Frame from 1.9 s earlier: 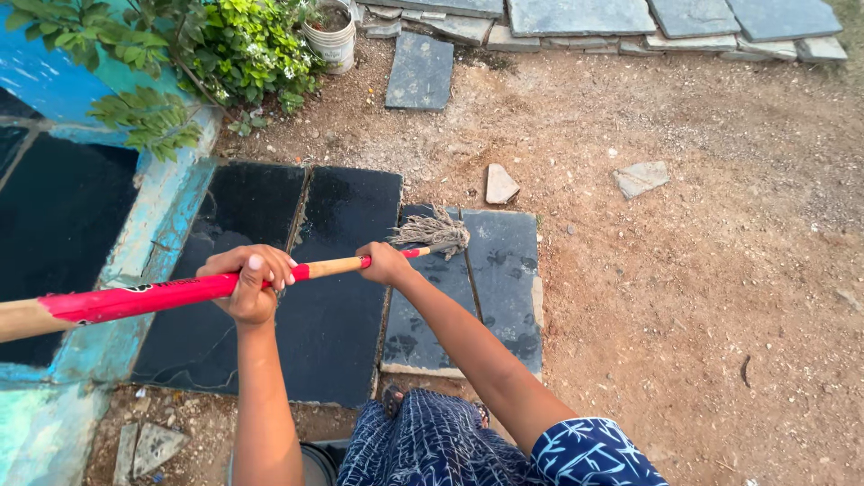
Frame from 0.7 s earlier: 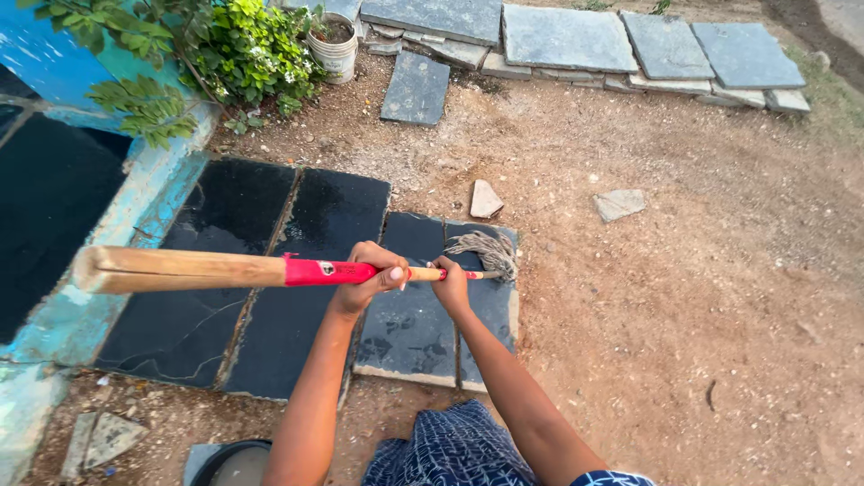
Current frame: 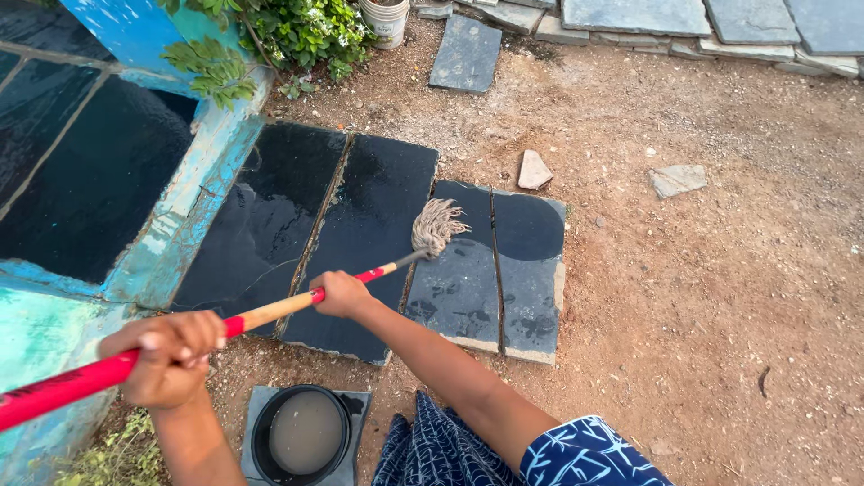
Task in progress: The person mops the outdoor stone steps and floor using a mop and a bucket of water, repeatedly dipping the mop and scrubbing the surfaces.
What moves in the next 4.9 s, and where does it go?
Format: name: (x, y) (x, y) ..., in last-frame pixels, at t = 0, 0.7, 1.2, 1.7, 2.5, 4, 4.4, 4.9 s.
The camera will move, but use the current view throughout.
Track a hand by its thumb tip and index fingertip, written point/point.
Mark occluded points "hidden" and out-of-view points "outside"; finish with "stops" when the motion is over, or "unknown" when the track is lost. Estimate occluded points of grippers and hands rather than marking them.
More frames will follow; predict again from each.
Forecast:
string mop with red and wooden handle: (281, 309) (358, 269) (321, 252) (332, 257) (453, 262) (240, 373) (387, 379) (431, 383)
left hand: (150, 341)/(185, 358) (216, 253)/(260, 268) (207, 266)/(243, 285) (231, 260)/(259, 284) (393, 252)/(405, 282) (4, 432)/(63, 451) (269, 455)/(294, 462) (349, 473)/(356, 470)
right hand: (320, 302)/(315, 297) (397, 280)/(395, 271) (337, 260)/(343, 243) (352, 260)/(354, 259) (463, 264)/(466, 265) (308, 356)/(312, 352) (419, 346)/(420, 339) (455, 345)/(461, 344)

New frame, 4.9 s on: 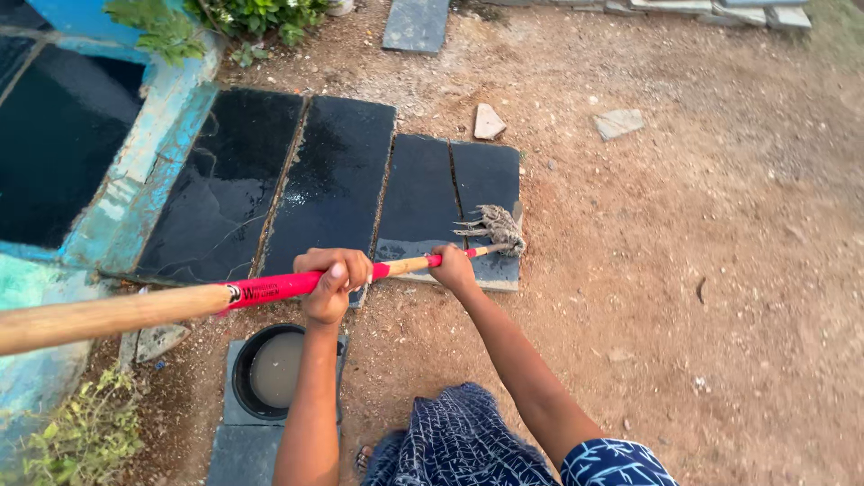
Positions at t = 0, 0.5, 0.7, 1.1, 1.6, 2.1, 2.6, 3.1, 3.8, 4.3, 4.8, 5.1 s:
string mop with red and wooden handle: (405, 266) (351, 315) (295, 328) (169, 398) (279, 347) (353, 321) (307, 343) (229, 320) (241, 250) (262, 318) (321, 290) (234, 375)
left hand: (336, 269)/(341, 290) (249, 369)/(247, 382) (177, 412)/(184, 411) outside (63, 419)/(137, 416) (210, 357)/(247, 367) (148, 419)/(178, 431) (79, 356)/(94, 381) (288, 234)/(279, 245) (302, 260)/(295, 266) (271, 279)/(298, 277) (121, 410)/(173, 389)
right hand: (427, 259)/(433, 259) (385, 285)/(391, 292) (329, 287)/(340, 294) (244, 353)/(244, 348) (336, 327)/(337, 322) (395, 307)/(397, 303) (350, 305)/(357, 312) (279, 298)/(281, 292) (302, 267)/(305, 238) (362, 262)/(368, 243) (359, 279)/(352, 262) (311, 316)/(308, 308)

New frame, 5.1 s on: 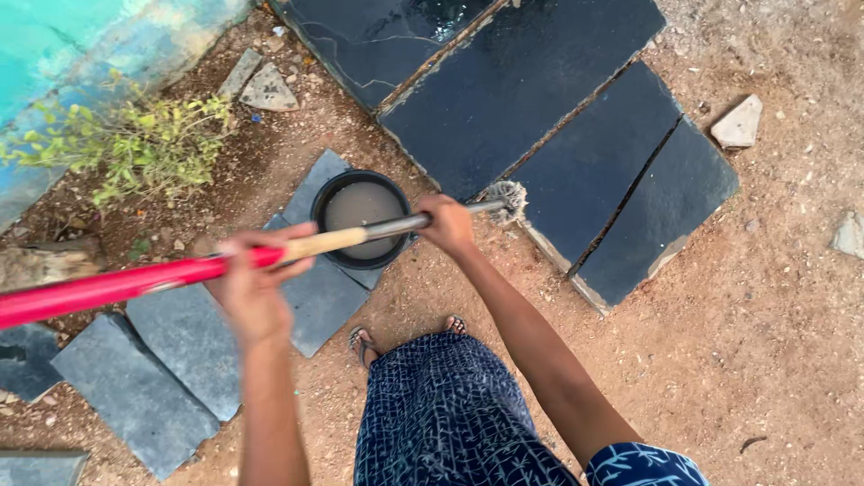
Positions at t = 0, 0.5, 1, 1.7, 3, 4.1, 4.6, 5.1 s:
string mop with red and wooden handle: (324, 243) (50, 297) (277, 304) (320, 350) (333, 345) (368, 264) (356, 283) (354, 299)
left hand: (223, 241)/(273, 244) outside (278, 291)/(287, 300) (372, 260)/(367, 246) (359, 273)/(354, 255) (358, 313)/(350, 304) (337, 347)/(327, 335) (326, 255)/(335, 256)
right hand: (416, 224)/(419, 217) (227, 253)/(225, 243) (326, 262)/(322, 253) (356, 301)/(337, 298) (411, 236)/(410, 240) (383, 253)/(374, 261) (368, 259)/(360, 266) (367, 268)/(353, 275)

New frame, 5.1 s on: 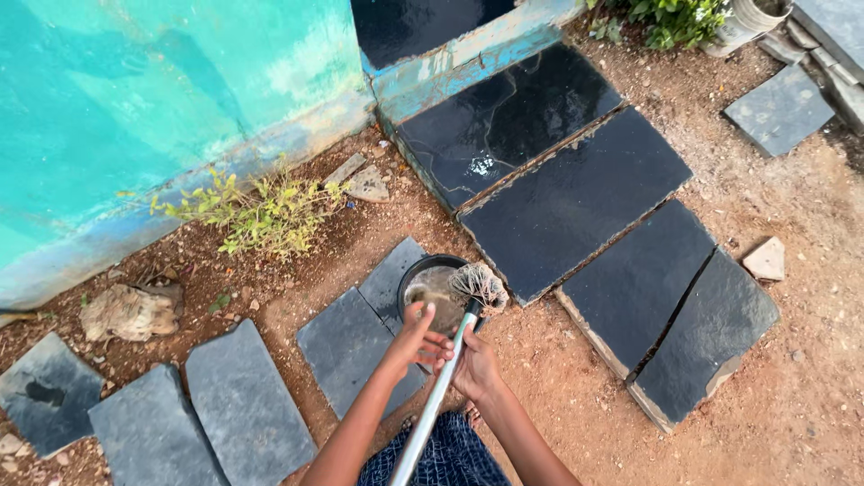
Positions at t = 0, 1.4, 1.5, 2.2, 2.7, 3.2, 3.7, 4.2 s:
string mop with red and wooden handle: (452, 358) (449, 349) (448, 350) (487, 364) (473, 367) (448, 350) (444, 350) (478, 362)
left hand: (432, 310)/(429, 317) (425, 311)/(432, 310) (424, 311)/(432, 308) (494, 323)/(455, 303) (457, 325)/(459, 323) (427, 334)/(474, 319) (422, 326)/(437, 297) (493, 335)/(459, 301)
right hand: (469, 326)/(455, 332) (448, 286)/(429, 275) (451, 279)/(437, 264) (458, 289)/(448, 258) (458, 277)/(470, 256) (513, 248)/(486, 224) (468, 250)/(470, 231) (451, 270)/(438, 258)

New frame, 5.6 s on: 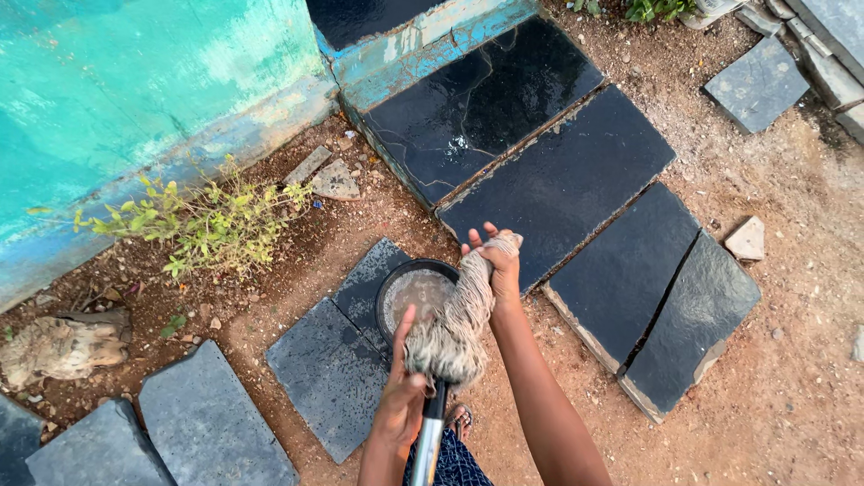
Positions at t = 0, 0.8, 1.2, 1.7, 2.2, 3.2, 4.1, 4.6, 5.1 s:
string mop with red and wooden handle: (441, 364) (418, 358) (414, 358) (422, 368) (421, 370) (505, 358) (489, 354) (408, 342) (446, 361)
left hand: (416, 367)/(409, 311) (381, 337)/(429, 313) (377, 336)/(437, 318) (381, 346)/(445, 323) (369, 361)/(413, 305) (539, 372)/(511, 338) (519, 371)/(487, 327) (381, 329)/(402, 314) (411, 343)/(454, 319)
right hand: (481, 249)/(502, 233) (506, 249)/(512, 225) (495, 265)/(493, 239) (535, 288)/(528, 265) (533, 239)/(531, 223) (429, 253)/(448, 275) (444, 228)/(448, 242) (494, 274)/(490, 230) (543, 238)/(538, 230)

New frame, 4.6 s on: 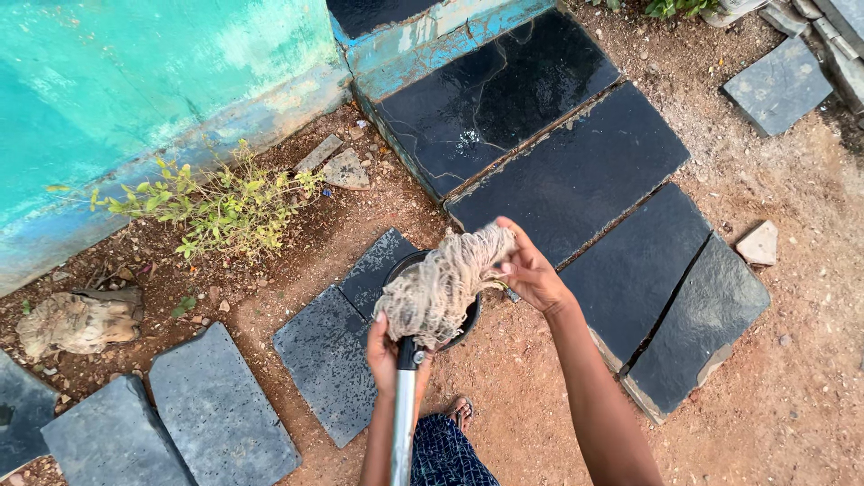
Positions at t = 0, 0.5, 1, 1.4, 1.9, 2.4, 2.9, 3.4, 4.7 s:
string mop with red and wooden handle: (413, 331) (451, 351) (443, 338) (432, 337) (464, 355) (432, 338) (436, 319) (501, 329) (480, 313)
left hand: (386, 317)/(408, 302) (417, 331)/(460, 310) (411, 320)/(446, 306) (399, 321)/(444, 310) (423, 341)/(479, 328) (407, 342)/(440, 318) (458, 327)/(422, 277) (526, 365)/(506, 305) (512, 329)/(507, 317)
right hand: (502, 267)/(500, 222) (554, 231)/(549, 223) (536, 180)/(516, 201) (487, 243)/(504, 190) (533, 234)/(547, 226) (510, 227)/(518, 218) (509, 191)/(503, 224) (430, 217)/(452, 241) (420, 305)/(430, 302)

